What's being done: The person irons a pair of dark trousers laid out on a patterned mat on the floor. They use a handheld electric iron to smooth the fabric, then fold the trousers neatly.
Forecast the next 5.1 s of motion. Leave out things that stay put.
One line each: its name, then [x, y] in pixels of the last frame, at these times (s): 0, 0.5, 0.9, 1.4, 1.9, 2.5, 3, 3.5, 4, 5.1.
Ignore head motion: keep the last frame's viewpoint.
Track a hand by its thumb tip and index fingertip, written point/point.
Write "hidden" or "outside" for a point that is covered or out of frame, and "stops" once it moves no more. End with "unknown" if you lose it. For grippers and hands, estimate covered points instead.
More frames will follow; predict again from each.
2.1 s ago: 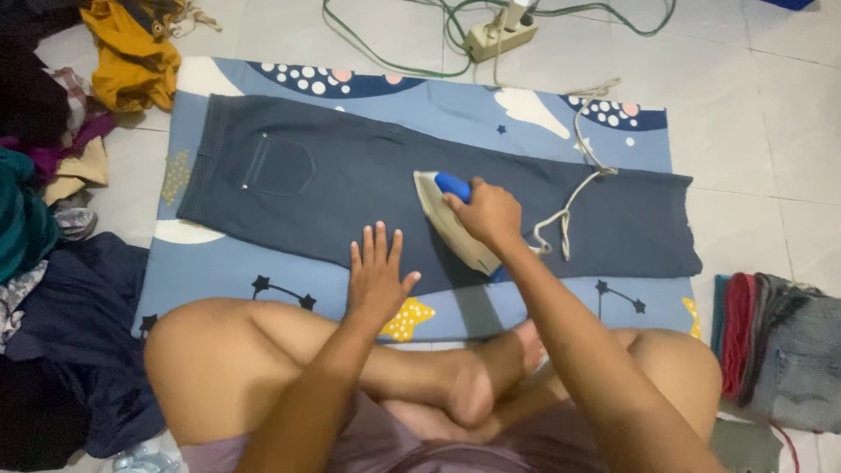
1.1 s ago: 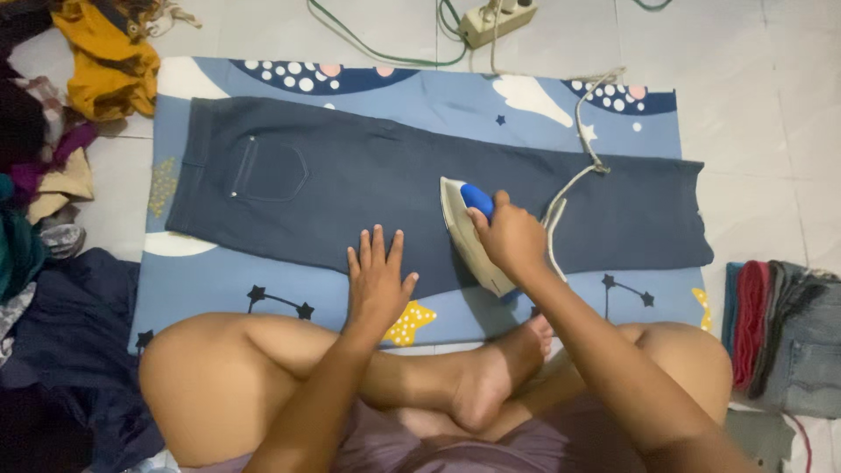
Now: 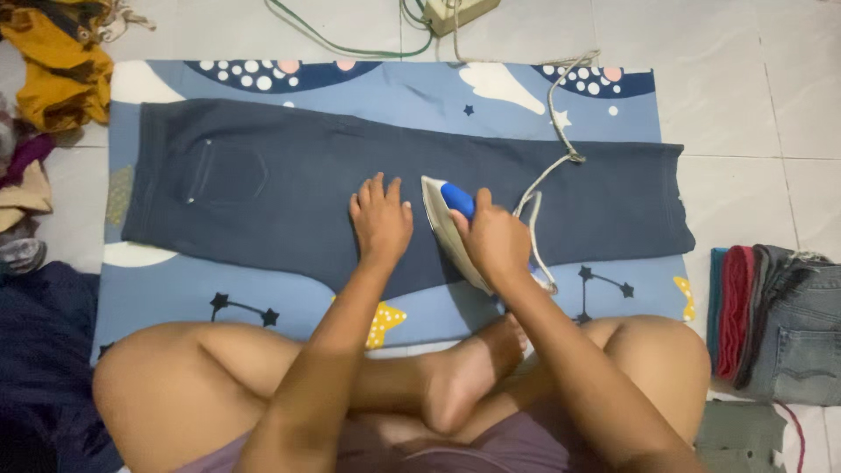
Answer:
blue and white electric iron: [465, 234] [461, 173] [514, 261] [539, 241] [529, 251] [506, 263] [500, 171] [508, 218] [449, 175] [456, 166]
left hand: [407, 204]/[395, 178] [397, 220]/[387, 190] [387, 263]/[375, 237] [394, 274]/[383, 241] [400, 276]/[385, 243] [401, 276]/[384, 241] [404, 279]/[390, 243] [405, 278]/[392, 243] [402, 267]/[390, 238] [405, 265]/[386, 230]
right hand: [452, 212]/[481, 210] [444, 141]/[471, 134] [521, 262]/[520, 249] [545, 240]/[538, 223] [543, 244]/[539, 235] [514, 261]/[507, 246] [511, 153]/[512, 149] [514, 218]/[517, 205] [451, 162]/[452, 157] [466, 145]/[466, 143]

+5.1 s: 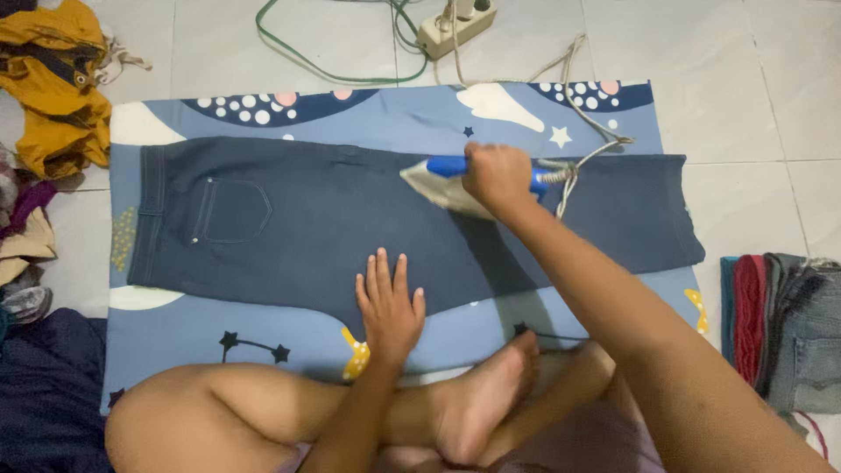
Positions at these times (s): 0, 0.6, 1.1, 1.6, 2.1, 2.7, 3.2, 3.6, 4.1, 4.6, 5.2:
blue and white electric iron: [467, 185] [490, 253] [549, 184] [523, 232] [655, 243] [585, 269] [607, 164] [587, 229] [608, 181] [611, 217] [667, 179]
left hand: [419, 290]/[399, 255] [415, 290]/[395, 256] [418, 290]/[404, 256] [420, 285]/[404, 251] [496, 298]/[498, 280] [493, 295]/[491, 280] [492, 296]/[489, 281] [490, 297]/[488, 280] [491, 296]/[490, 279] [491, 296]/[491, 274] [492, 292]/[497, 260]
right hand: [476, 165]/[475, 162] [501, 242]/[497, 237] [560, 165]/[565, 163] [534, 218]/[530, 213] [664, 232]/[670, 227] [589, 268]/[595, 256] [618, 148]/[622, 141] [598, 222]/[599, 213] [618, 169]/[627, 163] [616, 208]/[630, 204] [660, 156]/[691, 162]

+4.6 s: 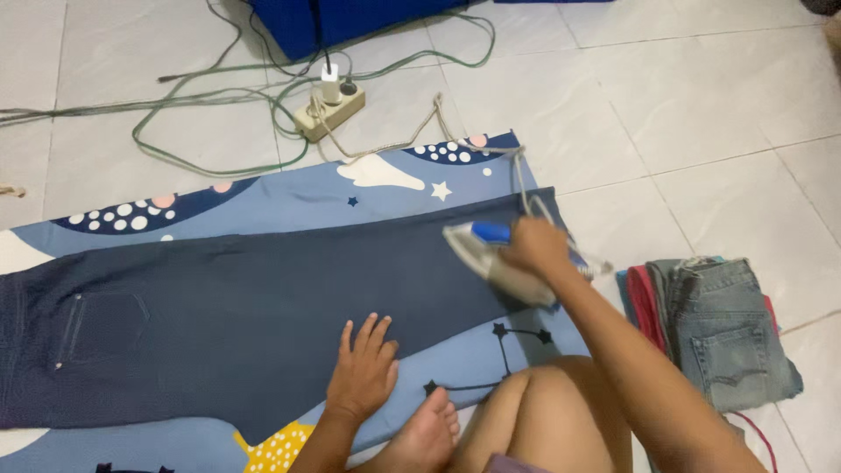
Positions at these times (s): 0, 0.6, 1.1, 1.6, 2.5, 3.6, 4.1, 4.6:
blue and white electric iron: [502, 261] [544, 217] [559, 274] [554, 216] [483, 316] [470, 257] [496, 210] [434, 218]
left hand: [397, 364]/[394, 341] [397, 359]/[397, 325] [398, 363]/[399, 326] [397, 358]/[399, 318] [399, 355]/[388, 314] [399, 356]/[386, 313] [358, 298]/[348, 272] [241, 246]/[228, 241]
right hand: [504, 252]/[517, 246] [531, 198]/[560, 198] [546, 255]/[577, 254] [543, 195]/[573, 198] [493, 317]/[490, 304] [474, 246]/[475, 240] [495, 202]/[502, 189] [440, 206]/[437, 198]

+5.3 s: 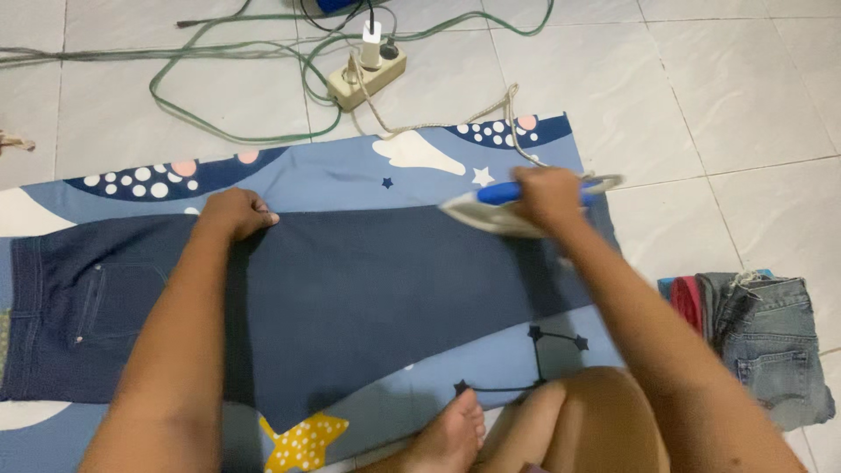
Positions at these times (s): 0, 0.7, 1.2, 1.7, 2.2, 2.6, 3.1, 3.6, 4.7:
blue and white electric iron: [510, 208] [391, 232] [533, 207] [529, 254] [507, 196] [540, 260] [608, 219] [453, 227] [532, 214]
left hand: [276, 221]/[260, 219] [279, 222]/[261, 216] [278, 220]/[259, 218] [278, 222]/[262, 215] [276, 220]/[249, 201] [421, 211]/[410, 202] [412, 217]/[400, 213] [284, 224]/[271, 217] [345, 295]/[333, 252]
right hand: [510, 198]/[520, 186] [391, 221]/[387, 212] [547, 189]/[549, 181] [521, 264]/[544, 239] [486, 187]/[519, 177] [524, 249]/[558, 242] [593, 207]/[619, 192] [446, 237]/[463, 211] [516, 197]/[551, 196]

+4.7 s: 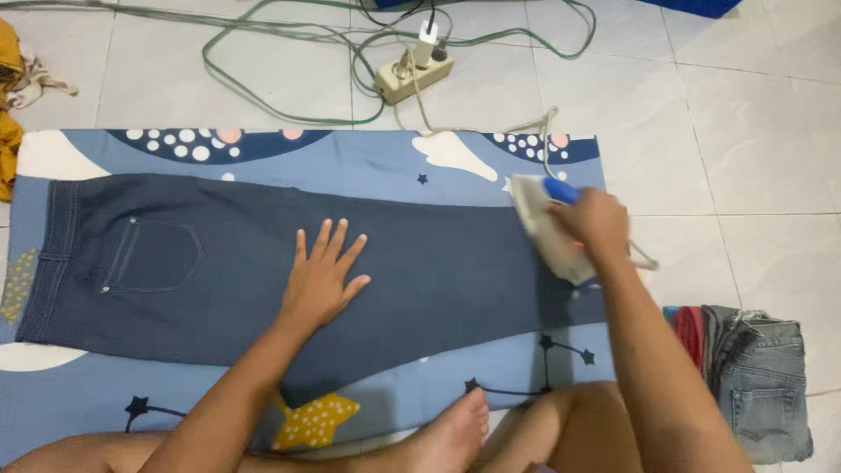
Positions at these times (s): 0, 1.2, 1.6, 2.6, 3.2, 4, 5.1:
blue and white electric iron: [557, 227] [310, 244] [285, 326] [189, 191] [190, 193] [194, 239] [172, 284]
left hand: [369, 279]/[363, 236] [178, 278]/[145, 234] [126, 253]/[102, 225] [132, 227]/[114, 195] [135, 227]/[102, 190] [136, 246]/[82, 221] [84, 287]/[71, 289]
right hand: [544, 208]/[578, 212] [289, 244]/[322, 223] [273, 336]/[297, 307] [155, 186]/[188, 160] [157, 185]/[192, 159] [167, 235]/[202, 207] [151, 283]/[182, 256]

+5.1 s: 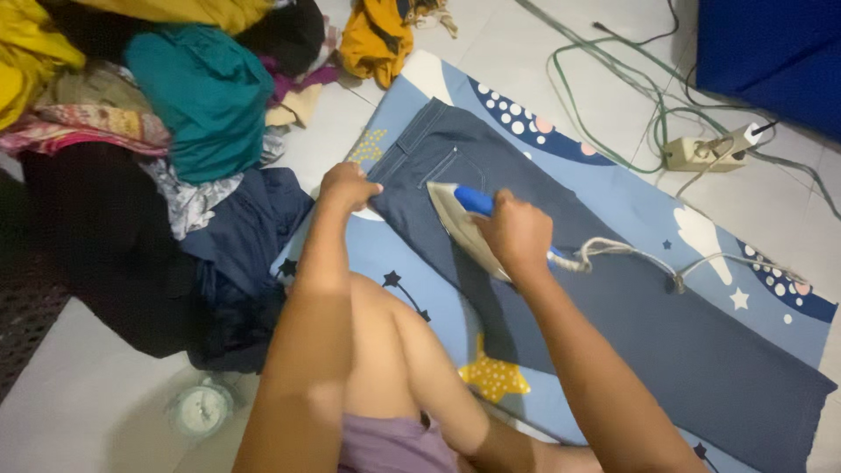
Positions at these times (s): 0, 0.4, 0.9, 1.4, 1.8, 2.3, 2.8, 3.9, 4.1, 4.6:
blue and white electric iron: [478, 227] [463, 199] [465, 267] [435, 240] [500, 301] [472, 213] [476, 218] [513, 205] [518, 276] [567, 341]
left hand: [382, 187]/[367, 183] [382, 187]/[361, 166] [364, 187]/[352, 173] [376, 178]/[359, 172] [404, 164]/[387, 151] [409, 154]/[395, 153] [410, 153]/[394, 153] [447, 165]/[441, 138] [452, 171]/[444, 142] [460, 264]/[469, 256]
right hand: [467, 218]/[499, 213] [449, 181]/[478, 177] [452, 264]/[482, 250] [420, 226]/[447, 219] [491, 293]/[519, 289] [464, 203]/[493, 198] [465, 213]/[492, 207] [511, 189]/[534, 189] [528, 272]/[535, 265] [591, 337]/[595, 332]

